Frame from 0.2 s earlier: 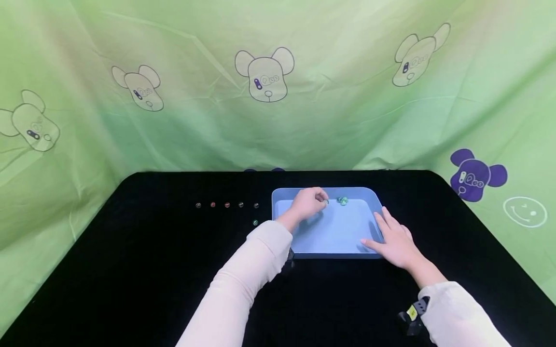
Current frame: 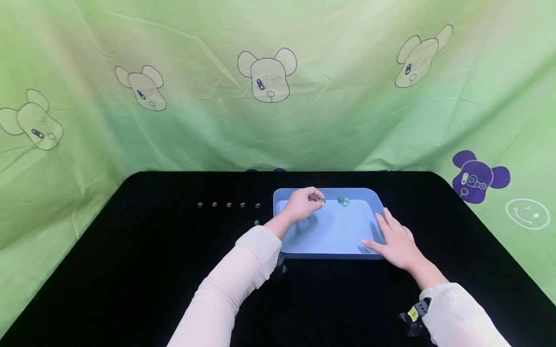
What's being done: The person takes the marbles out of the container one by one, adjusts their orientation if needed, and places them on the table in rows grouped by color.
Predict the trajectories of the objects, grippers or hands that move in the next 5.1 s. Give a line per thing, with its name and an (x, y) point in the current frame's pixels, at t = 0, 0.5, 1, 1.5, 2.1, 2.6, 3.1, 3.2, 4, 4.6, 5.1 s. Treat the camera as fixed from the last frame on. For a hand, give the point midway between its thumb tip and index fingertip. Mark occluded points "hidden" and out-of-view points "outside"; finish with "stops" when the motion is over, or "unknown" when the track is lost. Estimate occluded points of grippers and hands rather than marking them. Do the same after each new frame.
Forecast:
dark blue-green glass marble: (324, 200) (308, 207) (281, 213) (252, 217) (240, 220) stops
left hand: (338, 202) (323, 208) (297, 214) (268, 217) (256, 219) (256, 219) (254, 219) (253, 218) (286, 218) (317, 218) (337, 217)

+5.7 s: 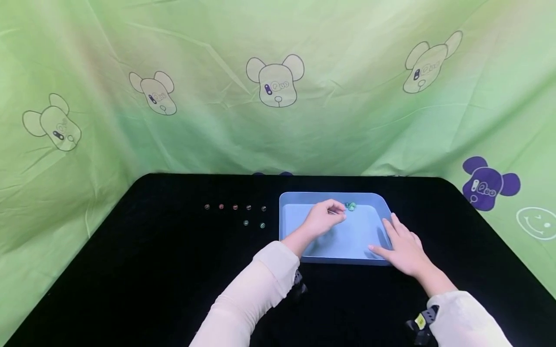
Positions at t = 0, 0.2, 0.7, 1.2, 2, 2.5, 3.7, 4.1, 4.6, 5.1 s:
light green glass marble: (351, 207) (351, 207) (351, 207) (351, 207) (351, 207) (351, 207) (349, 209) (348, 209) (344, 214) (342, 218)
left hand: (360, 213) (364, 211) (369, 210) (368, 206) (366, 208) (367, 209) (365, 209) (364, 210) (360, 213) (358, 218)

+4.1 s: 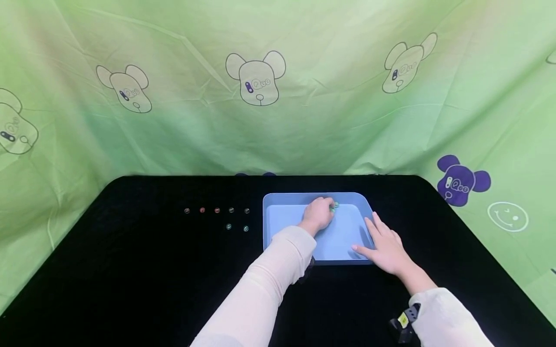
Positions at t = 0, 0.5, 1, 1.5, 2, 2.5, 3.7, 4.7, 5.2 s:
light green glass marble: (332, 208) (329, 213) (327, 218) (325, 221) (311, 226) (295, 229) (251, 231) (217, 225) (210, 226)
left hand: (348, 209) (343, 212) (342, 217) (340, 220) (328, 226) (311, 230) (267, 230) (234, 224) (228, 223)

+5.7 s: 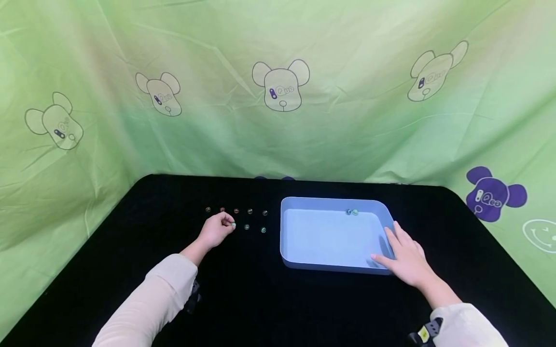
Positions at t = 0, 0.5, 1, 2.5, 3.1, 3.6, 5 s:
left hand: (248, 225) (248, 226) (248, 225) (268, 219) (298, 223) (329, 221) (361, 207)

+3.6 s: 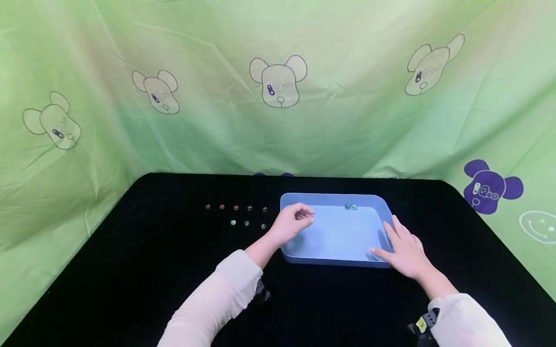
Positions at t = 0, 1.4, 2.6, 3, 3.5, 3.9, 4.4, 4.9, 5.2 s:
left hand: (328, 217) (360, 203) (362, 206) (362, 205) (365, 206) (363, 208) stops

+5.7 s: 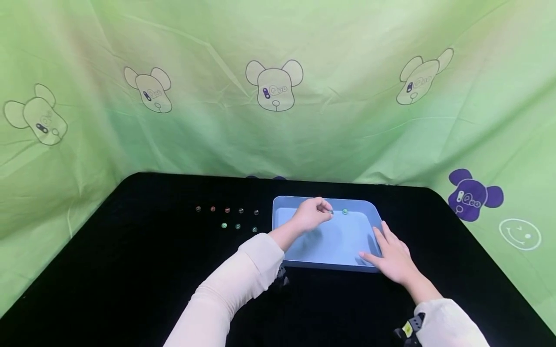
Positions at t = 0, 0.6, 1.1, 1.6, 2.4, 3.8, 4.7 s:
dark green glass marble: (332, 213) (317, 222) (302, 228) (287, 232) (256, 234) (210, 223) (210, 221)
left hand: (347, 213) (333, 223) (317, 230) (303, 234) (271, 235) (225, 222) (225, 220)

